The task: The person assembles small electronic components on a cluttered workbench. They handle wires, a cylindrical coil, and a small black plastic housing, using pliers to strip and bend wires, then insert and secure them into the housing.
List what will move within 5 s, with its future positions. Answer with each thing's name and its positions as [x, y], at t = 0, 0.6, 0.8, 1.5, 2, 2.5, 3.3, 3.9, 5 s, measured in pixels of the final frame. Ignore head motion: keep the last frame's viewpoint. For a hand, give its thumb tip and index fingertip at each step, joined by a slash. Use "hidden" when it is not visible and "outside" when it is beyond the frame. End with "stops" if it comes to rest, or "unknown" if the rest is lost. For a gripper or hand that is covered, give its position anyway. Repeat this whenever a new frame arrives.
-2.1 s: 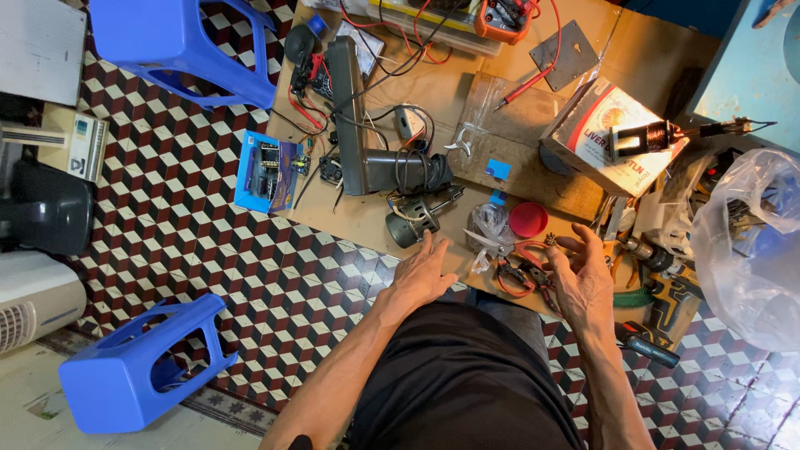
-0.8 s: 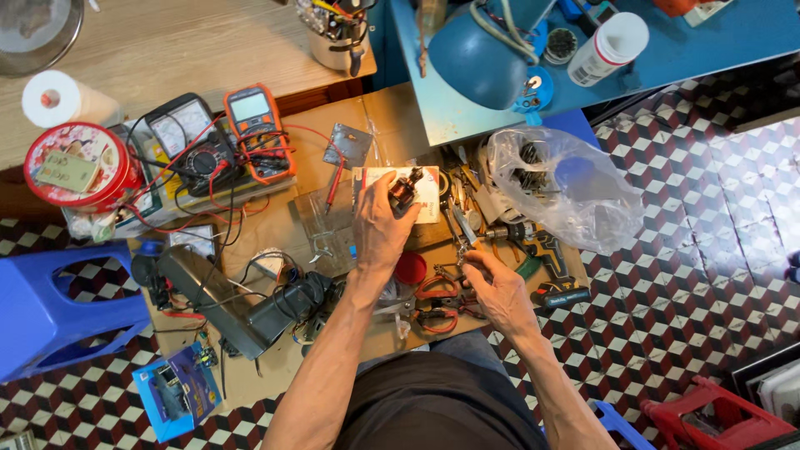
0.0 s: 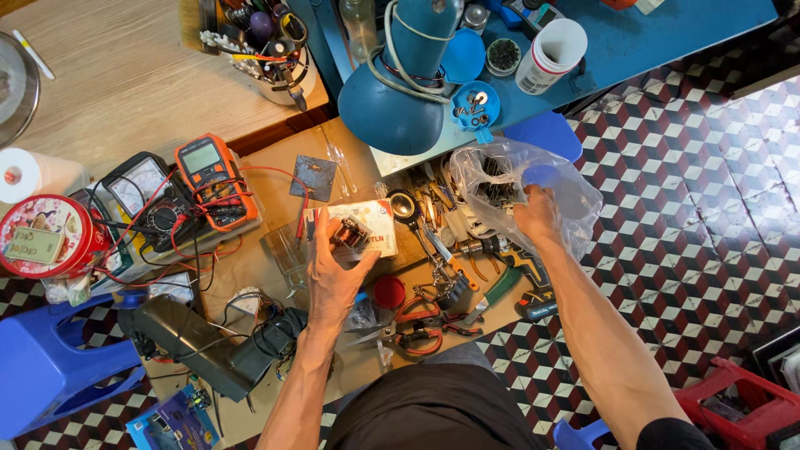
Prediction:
thin grey metal lamination plates: hidden hidden hidden hidden [525, 209] [523, 227] [486, 244] [448, 257] [438, 266]
left hand: [376, 252]/[321, 206] [364, 299]/[285, 256] [375, 305]/[302, 260] [385, 313]/[324, 265] [455, 293]/[446, 265] [521, 209]/[529, 206] [448, 241]/[462, 237] [439, 254]/[446, 241] [393, 275]/[398, 259]
right hand: [515, 198]/[525, 180] [485, 190]/[494, 196] [489, 194]/[496, 196] [498, 191]/[500, 191] [535, 212]/[530, 210] [536, 231]/[524, 228] [505, 247]/[498, 249] [453, 257]/[454, 248] [458, 219]/[447, 241]

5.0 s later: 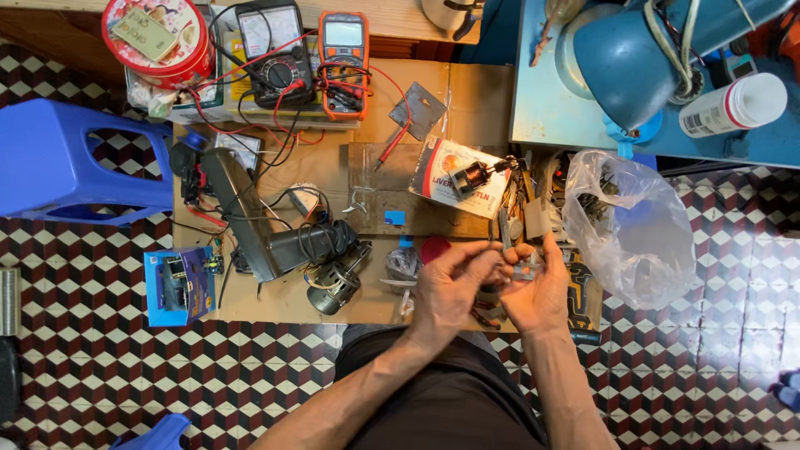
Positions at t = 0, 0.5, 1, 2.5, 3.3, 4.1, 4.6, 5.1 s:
thin grey metal lamination plates: [521, 269] [520, 270] [465, 227] [468, 186] [467, 187] [524, 248] [523, 259] [506, 265]
left hand: [491, 258]/[496, 245] [442, 211]/[448, 196] [442, 217]/[457, 209] [458, 194]/[461, 194] [472, 190]/[472, 194] [477, 241]/[476, 241] [507, 266]/[500, 256] [485, 276]/[484, 271]
right hand: [551, 234]/[531, 249] [533, 237]/[514, 259] [507, 221]/[487, 226] [514, 199]/[521, 172] [509, 202]/[513, 175] [577, 218]/[524, 211] [566, 238]/[526, 219] [536, 249]/[525, 240]

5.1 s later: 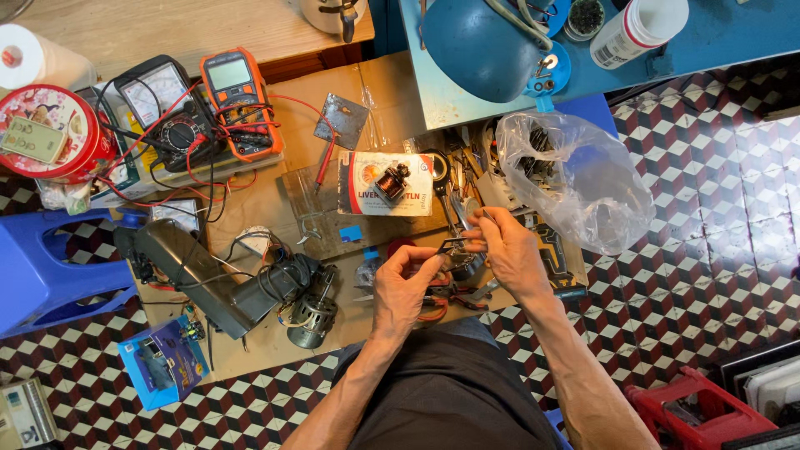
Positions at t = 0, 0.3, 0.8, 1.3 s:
thin grey metal lamination plates: [458, 240] [470, 210] [494, 192] [471, 213]
left hand: [438, 258]/[439, 253] [444, 262]/[441, 258] [443, 257]/[444, 256] [446, 229]/[454, 232]
right hand: [481, 215]/[472, 208] [485, 210]/[485, 194] [496, 199]/[491, 181] [500, 201]/[482, 194]

